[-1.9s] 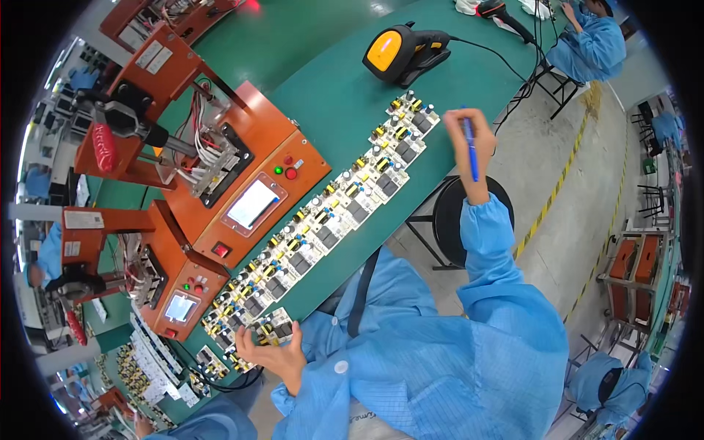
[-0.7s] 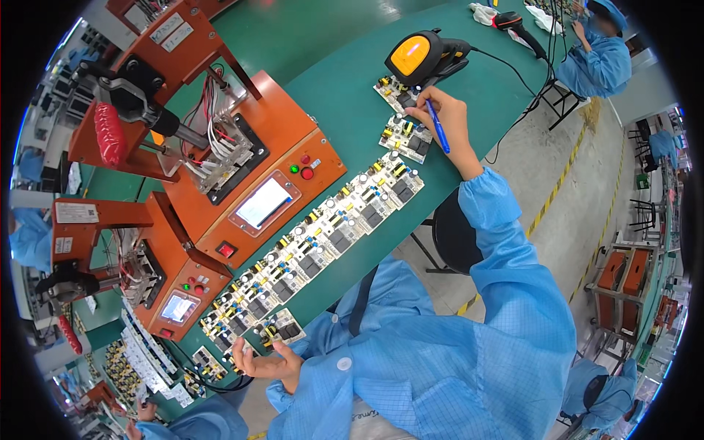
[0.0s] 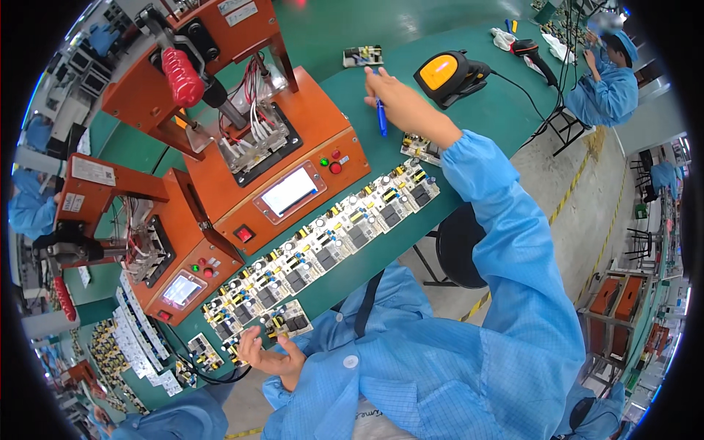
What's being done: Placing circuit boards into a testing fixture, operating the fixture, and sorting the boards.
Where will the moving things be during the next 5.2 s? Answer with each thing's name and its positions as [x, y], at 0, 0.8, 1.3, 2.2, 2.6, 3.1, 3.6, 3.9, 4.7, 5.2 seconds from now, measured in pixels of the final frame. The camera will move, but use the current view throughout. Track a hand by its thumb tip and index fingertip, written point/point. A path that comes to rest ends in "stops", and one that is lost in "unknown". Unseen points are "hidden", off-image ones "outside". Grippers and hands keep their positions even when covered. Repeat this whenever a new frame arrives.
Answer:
blue pen: [381, 112] [429, 136] [355, 102] [436, 201] [446, 177] [445, 137] [369, 106] [384, 112] [443, 136] [419, 134]
circuit board: [421, 148] [415, 107] [342, 82] [285, 30] stops
circuit board: [412, 185] [412, 185] [412, 185] [406, 183] [412, 144] [421, 108] [348, 90] [297, 39] stops
circuit board: [384, 203] [384, 203] [384, 203] [384, 203] [384, 203] [384, 203] [384, 203] [384, 203] [420, 110] [395, 109]
right hand: [371, 97]/[368, 88] [419, 122]/[439, 118] [354, 86]/[359, 77] [417, 186]/[433, 178] [427, 158]/[447, 162] [431, 122]/[448, 124] [360, 96]/[375, 89] [350, 112]/[376, 104] [429, 121]/[449, 127] [405, 119]/[422, 118]

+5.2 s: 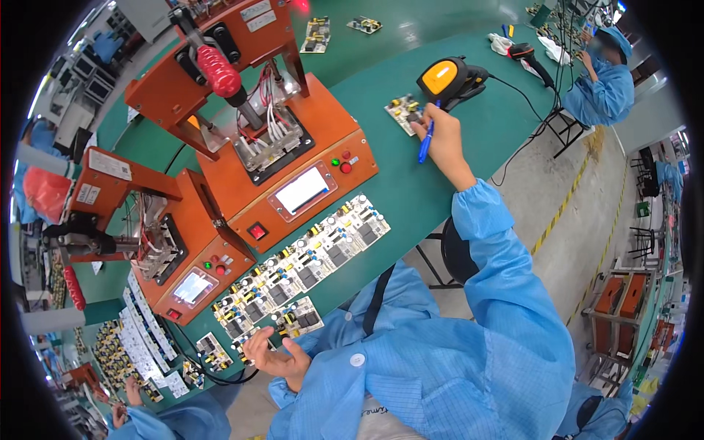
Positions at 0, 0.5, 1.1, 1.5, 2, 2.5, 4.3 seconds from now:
blue pen: [427, 137] [378, 82] [394, 253] [417, 243] [436, 136] [367, 107] [401, 132]
circuit board: [404, 113] hidden hidden hidden [301, 38] stops
circuit board: [363, 222] [363, 222] [363, 221] [391, 205] [423, 109] [350, 90] [309, 52]
circuit board: [333, 242] [333, 242] [333, 242] [333, 242] [333, 242] [333, 242] [378, 108]
right hand: [413, 123]/[430, 122] [348, 80]/[367, 80] [375, 238]/[391, 237] [404, 216]/[418, 218] [429, 116]/[446, 118] [361, 93]/[372, 87] [388, 113]/[401, 110]

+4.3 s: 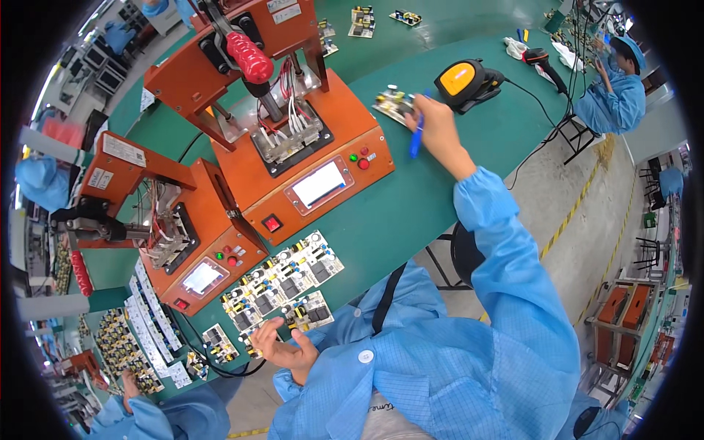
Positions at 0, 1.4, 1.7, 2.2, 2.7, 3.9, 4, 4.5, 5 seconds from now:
blue pen: [418, 131] [459, 159] [457, 135] [391, 97] [396, 257] [440, 204] [452, 177] [448, 134] [374, 82]
circuit board: [317, 258] [439, 130] [441, 110] [371, 84] hidden hidden hidden hidden hidden
circuit board: [287, 277] [287, 277] [287, 277] [287, 277] [287, 277] [421, 171] [434, 149] [438, 108] [350, 59]
left hand: [293, 330]/[273, 332] [306, 328]/[294, 322] [303, 328]/[291, 321] [303, 328]/[290, 323] [316, 325]/[300, 318] [325, 325]/[298, 322] [322, 326]/[296, 322] [316, 326]/[292, 322] [305, 332]/[283, 329]
right hand: [405, 112]/[418, 110] [447, 141]/[463, 144] [450, 117]/[466, 120] [376, 86]/[394, 83] [353, 239]/[368, 238] [427, 186]/[437, 173] [439, 161]/[451, 152] [438, 119]/[455, 118] [355, 75]/[367, 67]

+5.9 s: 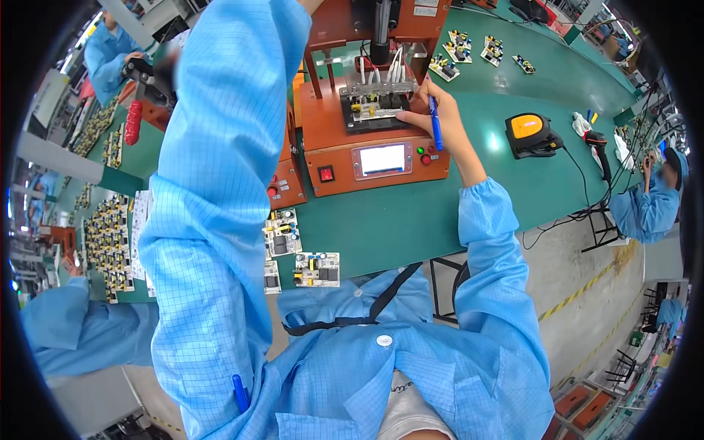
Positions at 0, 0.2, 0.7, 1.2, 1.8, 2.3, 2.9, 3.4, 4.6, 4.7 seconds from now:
blue pen: [436, 122] [446, 119] [490, 254] [403, 280] [432, 123] [520, 163] [516, 217] [505, 218] [485, 106] [486, 102]
circuit board: [317, 269] [317, 269] [317, 269] [350, 250] [376, 105] [377, 115] stops
circuit board: [376, 109] [381, 105] [464, 202] [461, 203] [461, 203] [461, 203] [461, 203] [493, 177] [457, 84] [456, 80]
right hand: [400, 112]/[429, 105] [402, 108]/[432, 102] [480, 224]/[494, 229] [375, 267]/[400, 262] [400, 110]/[427, 105] [499, 142]/[494, 159] [489, 198]/[488, 214] [486, 194]/[504, 201] [459, 100]/[468, 97] [463, 92]/[469, 91]

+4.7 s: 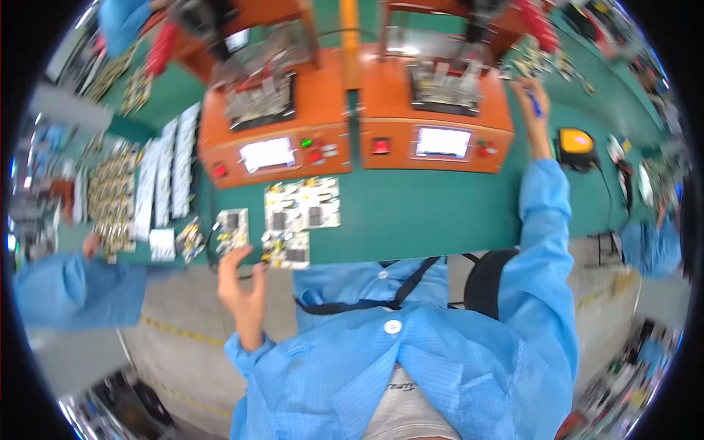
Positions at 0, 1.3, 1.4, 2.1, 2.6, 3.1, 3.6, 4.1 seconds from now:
blue pen: [533, 102] [533, 223] [541, 202] [520, 154] [551, 152] [435, 277] [396, 262] [438, 262]
circuit board: [321, 202] [523, 184] [535, 168] [511, 122] hidden hidden hidden hidden
circuit board: [284, 207] [284, 207] [284, 207] [284, 207] [282, 208] [335, 201] [392, 214] [418, 224]
left hand: [256, 270]/[244, 254] [267, 253]/[255, 232] [268, 251]/[256, 231] [262, 247]/[253, 229] [287, 219]/[250, 201] [346, 216]/[299, 175] [309, 218]/[282, 179] [261, 217]/[244, 192]
right hand: [513, 87]/[518, 87] [524, 203]/[534, 202] [534, 188]/[544, 189] [520, 137]/[516, 120] [546, 106]/[543, 103] [409, 240]/[434, 257] [389, 250]/[400, 251] [423, 249]/[444, 250]

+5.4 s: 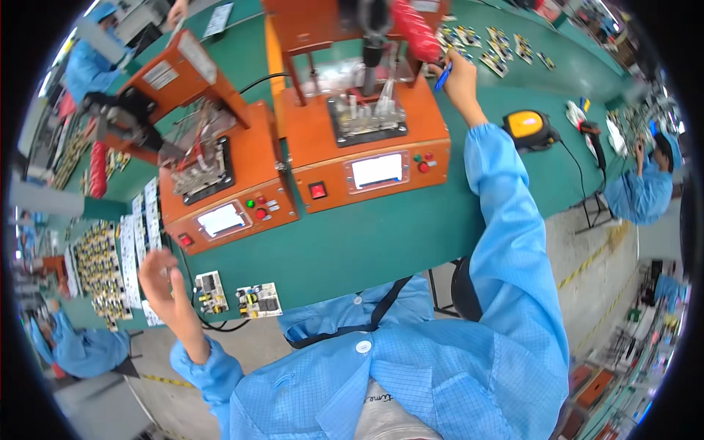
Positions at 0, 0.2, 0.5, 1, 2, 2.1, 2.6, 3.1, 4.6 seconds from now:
blue pen: [443, 76] [473, 85] [555, 120] [258, 162] [324, 292] [330, 232] [266, 143] [413, 204] [512, 200]
circuit board: [259, 300] [259, 300] [259, 300] [259, 300] [257, 270] [254, 209] [215, 152] [209, 168] [209, 168]
circuit board: [204, 178] [204, 178] [204, 178] [206, 166] [330, 248] [330, 248] [330, 248] [330, 248] [496, 159]
red-handled fixture lever: [98, 169] [98, 169] [95, 149] hidden hidden hidden hidden hidden [100, 158]
left hand: [174, 264]/[150, 244] [157, 182]/[104, 164] [82, 140]/[69, 124] [66, 116]/[78, 104] [145, 287]/[127, 270] [140, 281]/[125, 265] [78, 197]/[73, 184] [83, 106]/[65, 91] [274, 279]/[272, 269]
right hand: [435, 65]/[451, 64] [455, 40]/[457, 42] [528, 56]/[526, 71] [230, 163]/[255, 142] [292, 278]/[310, 275] [288, 221]/[314, 215] [243, 147]/[254, 127] [376, 179]/[374, 197] [497, 174]/[511, 183]

